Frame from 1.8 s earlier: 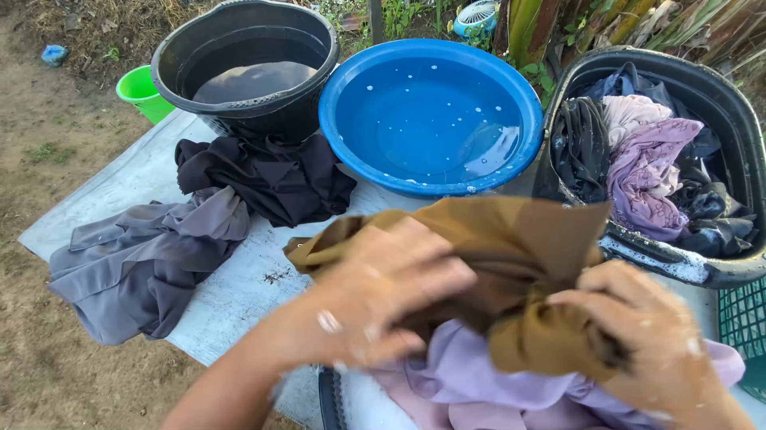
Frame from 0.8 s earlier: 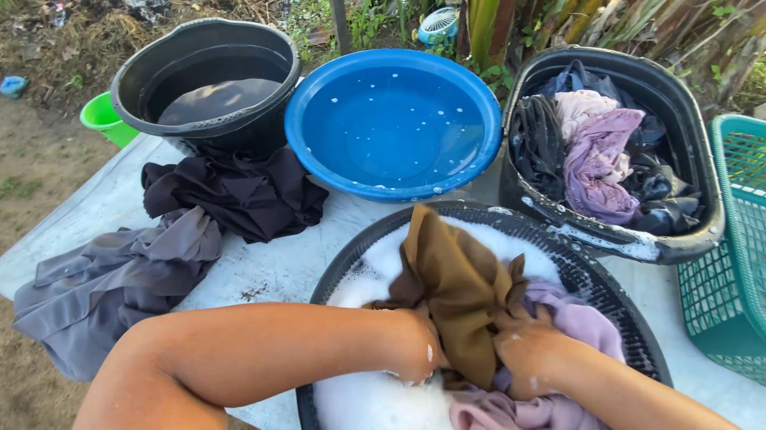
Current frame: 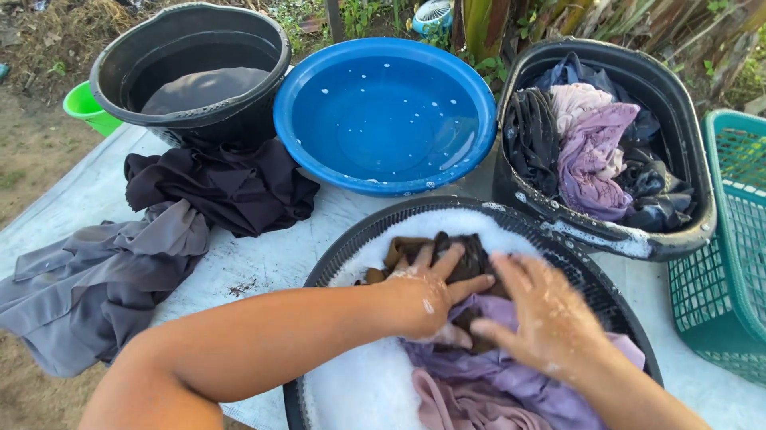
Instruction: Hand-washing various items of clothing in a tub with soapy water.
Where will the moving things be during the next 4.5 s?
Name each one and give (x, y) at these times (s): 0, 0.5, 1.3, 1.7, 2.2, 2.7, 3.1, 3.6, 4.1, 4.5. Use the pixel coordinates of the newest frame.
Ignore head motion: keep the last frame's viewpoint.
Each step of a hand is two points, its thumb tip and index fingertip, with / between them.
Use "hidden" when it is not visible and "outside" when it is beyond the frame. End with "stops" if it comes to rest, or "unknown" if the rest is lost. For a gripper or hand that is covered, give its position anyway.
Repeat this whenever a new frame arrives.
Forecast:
brown cloth garment: (445, 272) (453, 312) (452, 280) (457, 285) (460, 296) (458, 290) (457, 273) (457, 295) (446, 272) (469, 291)
lilac cloth garment: (515, 364) (564, 345) (528, 429) stops
left hand: (473, 345)/(494, 275) (426, 306)/(430, 301) (470, 227)/(463, 213) (453, 218)/(482, 203) (463, 264)/(497, 250) (491, 256)/(496, 238) (458, 218)/(456, 216) (499, 256)/(496, 242) (463, 192)/(461, 184) (500, 270)/(504, 235)
right hand: (478, 325)/(500, 250) (487, 347)/(491, 325) (502, 269)/(491, 263) (511, 265)/(520, 254) (529, 251)/(514, 215) (532, 236)/(514, 218) (519, 255)/(512, 222) (534, 236)/(518, 212) (484, 266)/(482, 263) (528, 235)/(522, 237)

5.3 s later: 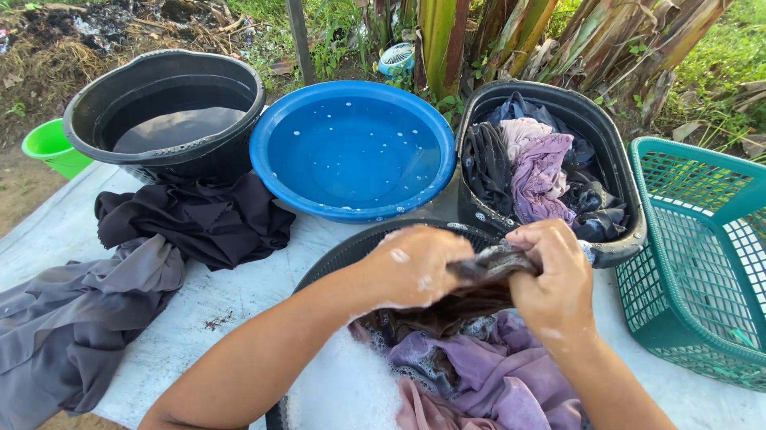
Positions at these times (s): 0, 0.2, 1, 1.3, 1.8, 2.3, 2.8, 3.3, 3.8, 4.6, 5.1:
brown cloth garment: (461, 293) (433, 258) (441, 323) (456, 294) (446, 281) (443, 285) (458, 280) (439, 295) (441, 295) (457, 293) (463, 309)
left hand: (476, 279)/(473, 253) (415, 202)/(413, 183) (424, 298)/(445, 286) (460, 269)/(479, 228) (448, 209)/(442, 227) (457, 218)/(451, 234) (440, 232)/(455, 219) (432, 244)/(466, 243) (436, 241)/(466, 232) (448, 256)/(467, 245) (471, 276)/(463, 268)
right hand: (518, 260)/(515, 239) (500, 287)/(491, 257) (481, 351)/(475, 334) (470, 277)/(464, 248) (499, 265)/(477, 249) (492, 250)/(488, 247) (532, 250)/(528, 239) (461, 295)/(474, 282) (476, 276)/(484, 251) (512, 264)/(514, 247) (485, 291)/(486, 278)

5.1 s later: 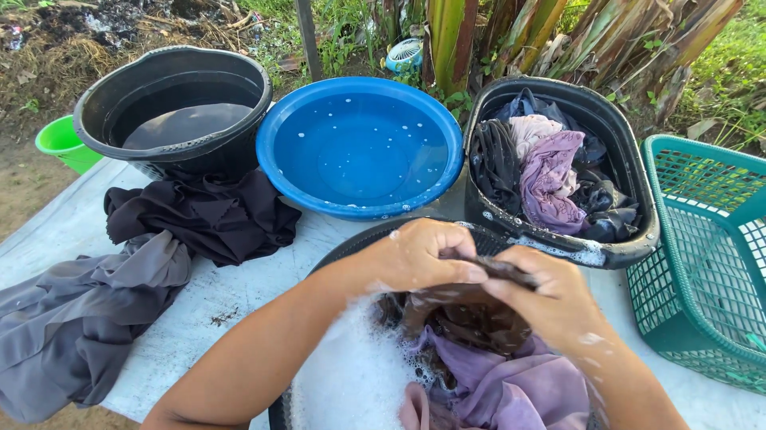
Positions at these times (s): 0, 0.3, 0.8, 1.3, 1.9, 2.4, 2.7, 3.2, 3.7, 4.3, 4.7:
brown cloth garment: (469, 308) (480, 301) (487, 305) (506, 270) (442, 246) (474, 333) (483, 301) (492, 304) (478, 293) (469, 284) (474, 310)
left hand: (477, 276)/(469, 267) (484, 268)/(478, 263) (478, 246)/(472, 244) (478, 241)/(474, 223) (417, 183)/(414, 135) (502, 281)/(497, 263) (479, 288)/(471, 253) (516, 318)/(523, 295) (469, 320)/(502, 224) (525, 320)/(546, 307) (505, 261)/(508, 219)
right hand: (491, 290)/(492, 277) (506, 280)/(513, 234) (506, 275)/(512, 234) (597, 229)/(589, 215) (456, 280)/(436, 271) (478, 258)/(460, 263) (505, 249)/(501, 234) (510, 250)/(484, 252) (489, 261)/(472, 255) (503, 270)/(486, 264) (513, 262)/(496, 261)

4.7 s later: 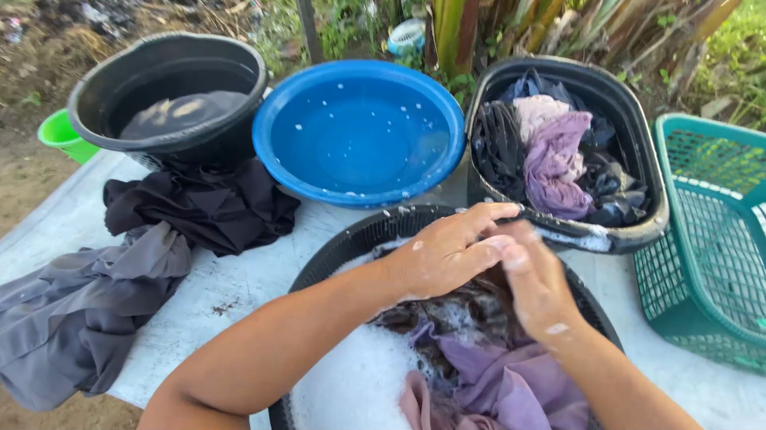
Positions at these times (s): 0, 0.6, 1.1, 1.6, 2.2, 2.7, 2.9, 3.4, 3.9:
brown cloth garment: (467, 299) (447, 260) (457, 294) (435, 269) (449, 293) (450, 287) (424, 255) (427, 296) (449, 266)
left hand: (497, 248)/(501, 205) (429, 196)/(427, 181) (455, 219)/(458, 168) (453, 213)/(461, 193) (479, 226)/(455, 199) (481, 250)/(490, 224) (401, 182)/(394, 172) (467, 214)/(440, 194) (482, 244)/(480, 216)
right hand: (506, 249)/(491, 249) (484, 233)/(460, 233) (493, 253)/(492, 267) (456, 292)/(450, 248) (498, 236)/(472, 244) (470, 286)/(473, 252) (473, 274)/(449, 250) (462, 280)/(440, 283) (467, 286)/(468, 241)

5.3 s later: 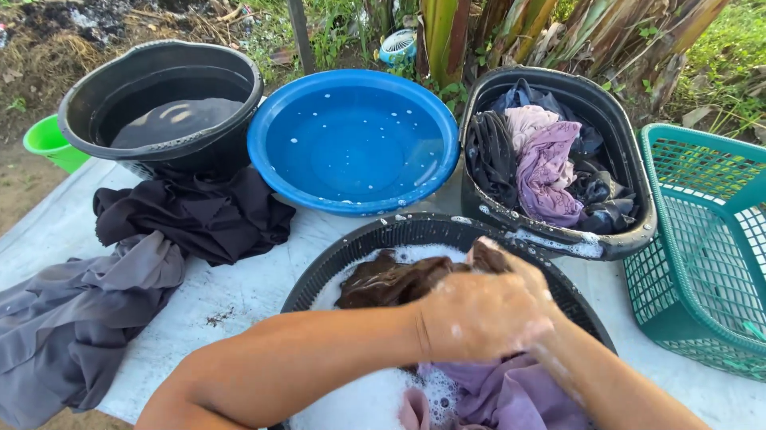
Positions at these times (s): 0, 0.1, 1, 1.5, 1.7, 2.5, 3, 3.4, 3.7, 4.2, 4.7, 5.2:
brown cloth garment: (419, 281) (438, 287) (496, 287) (456, 284) (489, 269) (449, 271) (446, 287) (507, 311) (507, 319) (494, 326) (504, 301) (502, 333)
left hand: (536, 329)/(525, 310) (506, 260)/(494, 248) (468, 303)/(472, 260) (520, 336)/(524, 303) (497, 248)/(486, 225) (477, 228)/(487, 207) (523, 296)/(526, 285) (492, 255)/(493, 208) (498, 262)/(502, 223) (482, 234)/(457, 226) (471, 280)/(478, 237) (499, 250)/(498, 227)
right hand: (500, 255)/(480, 258) (494, 261)/(472, 262) (500, 275)/(491, 258) (482, 241)/(478, 267) (506, 236)/(489, 240) (568, 211)/(502, 224) (490, 243)/(466, 250) (542, 254)/(515, 247) (537, 231)/(506, 232) (499, 274)/(499, 254) (552, 248)/(549, 196) (520, 252)/(497, 260)

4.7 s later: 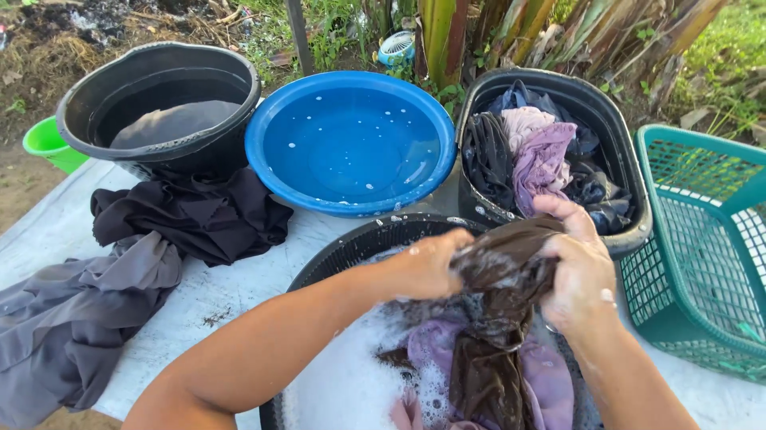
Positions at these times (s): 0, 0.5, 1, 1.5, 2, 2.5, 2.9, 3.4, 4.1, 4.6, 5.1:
brown cloth garment: (497, 299) (494, 330) (507, 312) (503, 335) (486, 297) (486, 341) (479, 324) (491, 331) (482, 327) stops
left hand: (463, 277)/(470, 234) (491, 247)/(490, 225) (491, 272)/(501, 215) (520, 291)/(522, 277) (502, 268)/(491, 200) (506, 299)/(504, 285) (492, 233)/(477, 223) (531, 358)/(537, 311) (504, 273)/(479, 229) (546, 356)/(520, 336) (492, 243)/(477, 232)
right hand: (544, 245)/(541, 193) (513, 249)/(491, 257) (521, 260)/(512, 218) (512, 236)/(496, 236) (514, 253)/(500, 209) (506, 242)/(485, 249) (470, 287)/(484, 228) (511, 226)/(497, 241) (499, 291)/(494, 256) (496, 247)/(486, 252) (478, 286)/(491, 227)

